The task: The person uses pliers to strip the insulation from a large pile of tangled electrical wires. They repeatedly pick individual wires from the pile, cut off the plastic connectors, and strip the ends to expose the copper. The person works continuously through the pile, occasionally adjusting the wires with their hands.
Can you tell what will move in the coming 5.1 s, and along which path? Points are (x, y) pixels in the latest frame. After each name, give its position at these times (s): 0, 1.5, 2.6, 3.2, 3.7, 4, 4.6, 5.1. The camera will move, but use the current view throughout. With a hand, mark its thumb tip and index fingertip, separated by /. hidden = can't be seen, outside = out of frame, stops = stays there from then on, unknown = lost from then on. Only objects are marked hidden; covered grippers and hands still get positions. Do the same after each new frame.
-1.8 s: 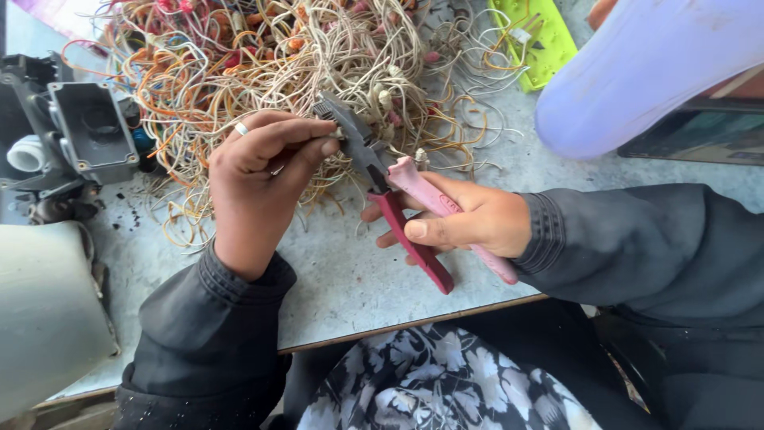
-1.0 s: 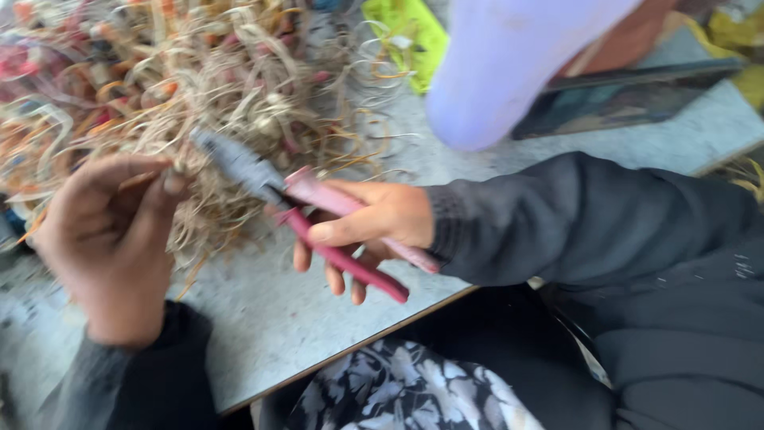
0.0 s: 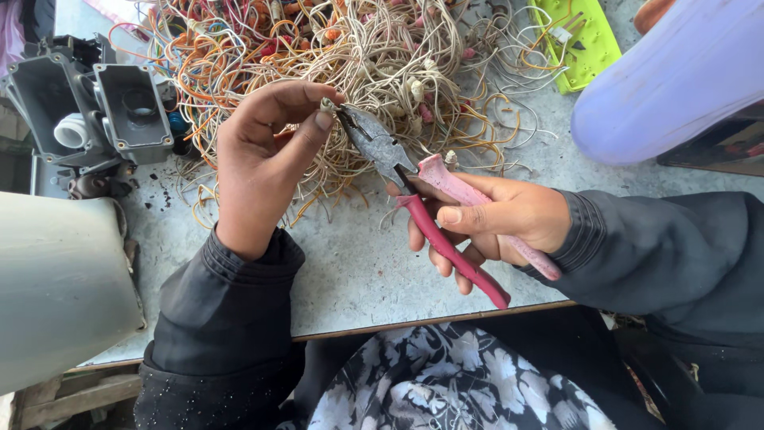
pliers with red and pink handles: (411, 179) (408, 176) (477, 150) (473, 84) (479, 88) (474, 90) (470, 104) (450, 121)
tangled pile of wires: (334, 72) (334, 72) (334, 72) (319, 79) (320, 83) (324, 45) stops
left hand: (324, 117)/(322, 89) (197, 98)/(203, 74) (324, 123)/(328, 80) (249, 63)/(254, 52) (337, 164)/(319, 156) (322, 138)/(332, 105) (388, 136)/(404, 104) (363, 127)/(354, 111)
right hand: (445, 213)/(409, 205) (446, 233)/(405, 202) (507, 213)/(462, 167) (485, 162)/(453, 93) (487, 156)/(452, 100) (486, 160)/(454, 98) (486, 187)/(445, 111) (476, 199)/(441, 130)

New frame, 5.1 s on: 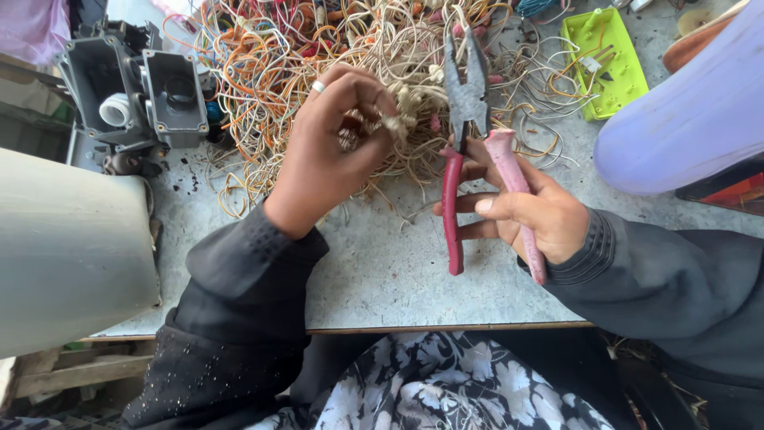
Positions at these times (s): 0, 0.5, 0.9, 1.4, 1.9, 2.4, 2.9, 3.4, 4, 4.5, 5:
pliers with red and pink handles: (472, 134) (461, 147) (448, 165) (436, 181) (442, 172) (437, 177) (446, 179) (453, 178) (459, 181) (456, 192) (448, 192)
small cream wire connector: (390, 122) (373, 103) (375, 95) (389, 95) (417, 118) (413, 124) (416, 126) (418, 127) (430, 129) (418, 128) (390, 115)
left hand: (392, 130)/(386, 115) (373, 112)/(380, 92) (357, 95)/(376, 76) (385, 107)/(378, 84) (410, 129)/(404, 111) (401, 134)/(401, 118) (409, 138)/(406, 124) (413, 137)/(409, 124) (419, 141)/(419, 122) (403, 133)/(405, 116) (374, 116)/(383, 100)
right hand: (490, 208)/(462, 141) (486, 216)/(453, 156) (481, 234)/(442, 170) (476, 246)/(433, 191) (476, 241)/(438, 174) (473, 251)/(437, 189) (471, 237)/(430, 195) (476, 219)/(430, 212) (487, 208)/(451, 248) (475, 240)/(433, 212) (472, 237)/(444, 202)

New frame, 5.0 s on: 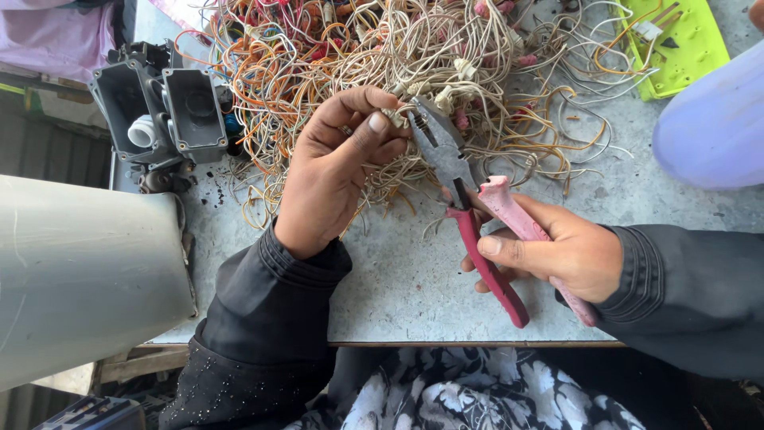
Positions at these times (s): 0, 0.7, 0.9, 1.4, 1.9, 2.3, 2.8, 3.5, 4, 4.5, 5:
small cream wire connector: (393, 117) (396, 124) (387, 119) (384, 116) (388, 115) (392, 113) (406, 112) (402, 107) (402, 85) (391, 120) (380, 121)
left hand: (374, 121)/(384, 101) (397, 137)/(396, 108) (390, 128)/(386, 103) (390, 127)/(381, 104) (408, 135)/(406, 114) (392, 123)/(386, 101) (411, 114)/(397, 99) (386, 104)/(385, 96) (390, 87)/(385, 76) (366, 120)/(381, 109) (378, 132)/(386, 107)
right hand: (492, 241)/(463, 200) (492, 246)/(463, 211) (487, 238)/(466, 240) (495, 243)/(451, 213) (489, 258)/(463, 234) (488, 241)/(462, 229) (473, 237)/(460, 209) (470, 241)/(459, 230) (471, 236)/(462, 228) (483, 232)/(456, 193) (484, 240)/(463, 198)

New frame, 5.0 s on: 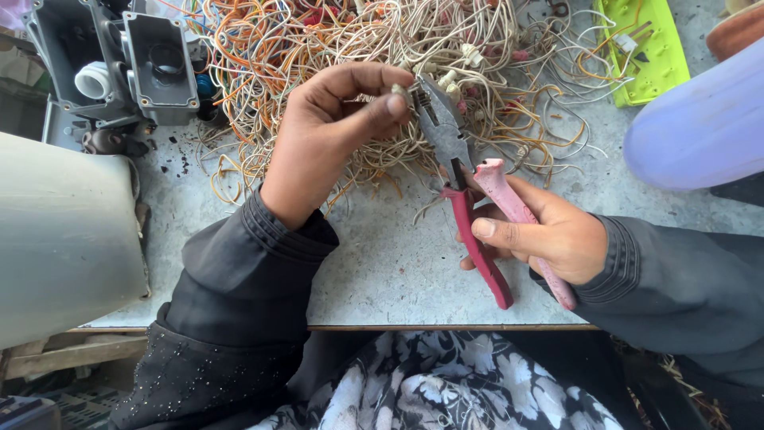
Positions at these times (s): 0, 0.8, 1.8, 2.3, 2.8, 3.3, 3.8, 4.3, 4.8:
pliers with red and pink handles: (463, 173) (467, 171) (489, 133) (451, 202) (440, 208) (431, 202) (439, 207) (450, 209) (449, 202)
tangled pile of wires: (364, 50) (364, 50) (364, 50) (364, 50) (392, 23) (381, 19) stops
small cream wire connector: (399, 91) (412, 80) hidden hidden hidden hidden hidden hidden hidden
left hand: (397, 101)/(405, 77) (396, 90)/(405, 78) (2, 194)/outside (465, 113)/(482, 33) (423, 37)/outside (370, 24)/outside (446, 79)/(468, 29) (434, 94)/(466, 39) (428, 61)/(437, 32)
right hand: (486, 224)/(463, 183) (488, 217)/(452, 187) (510, 196)/(453, 148) (498, 275)/(438, 203) (495, 273)/(436, 219) (491, 270)/(439, 222) (498, 278)/(436, 218) (498, 274)/(441, 218) (499, 267)/(442, 203)

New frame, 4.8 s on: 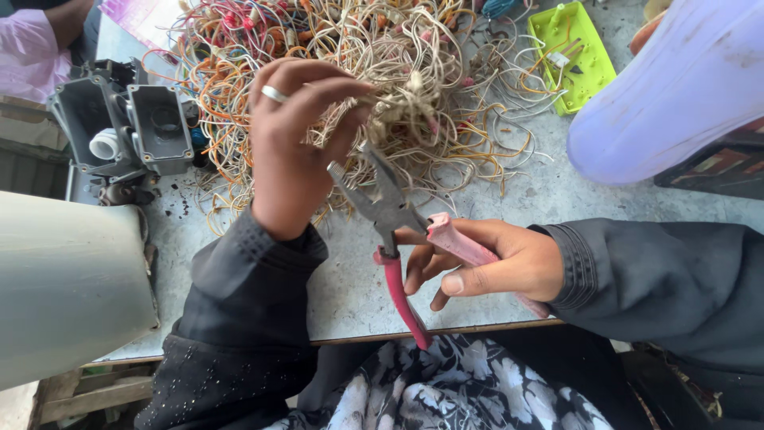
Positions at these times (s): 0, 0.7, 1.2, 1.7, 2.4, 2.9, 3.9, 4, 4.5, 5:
pliers with red and pink handles: (402, 232) (412, 198) (417, 195) (418, 194) (425, 191) (429, 196) (460, 135) (465, 86) outside hidden
small cream wire connector: (372, 98) (360, 121) (384, 141) (386, 143) (386, 144) (393, 150) (285, 64) (299, 70) (304, 99) (293, 91)
left hand: (363, 112)/(363, 90) (357, 128)/(355, 109) (379, 155)/(375, 132) (383, 159)/(377, 138) (378, 157)/(376, 135) (383, 160)/(383, 140) (274, 76)/(292, 64) (281, 81)/(302, 65) (297, 108)/(314, 112) (283, 98)/(295, 82)
right hand: (452, 287)/(399, 232) (457, 249)/(402, 211) (461, 242)/(407, 198) (467, 236)/(402, 193) (480, 220)/(396, 217) (458, 237)/(425, 248) (510, 180)/(429, 151) (506, 114)/(428, 102) outside outside

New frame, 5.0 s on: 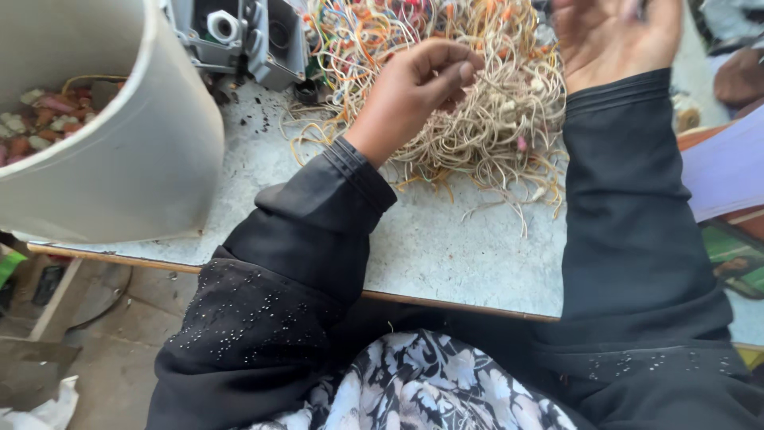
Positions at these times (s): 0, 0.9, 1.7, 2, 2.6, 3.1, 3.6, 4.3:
small cream wire connector: (475, 67) (463, 132) (466, 131) (472, 103) (494, 102) (477, 74) (472, 83) (491, 92)
left hand: (468, 68)/(478, 63) (470, 132)/(460, 122) (472, 133)/(463, 125) (474, 97)/(468, 108) (487, 102)/(492, 92) (473, 66)/(474, 60) (471, 69)/(474, 65) (486, 84)/(487, 81)
right hand: outside (472, 133)/(471, 139) (469, 132)/(468, 142) (481, 116)/(469, 116) (490, 115)/(495, 108) (478, 102)/(476, 100) (466, 106)/(468, 112) (488, 106)/(509, 86)

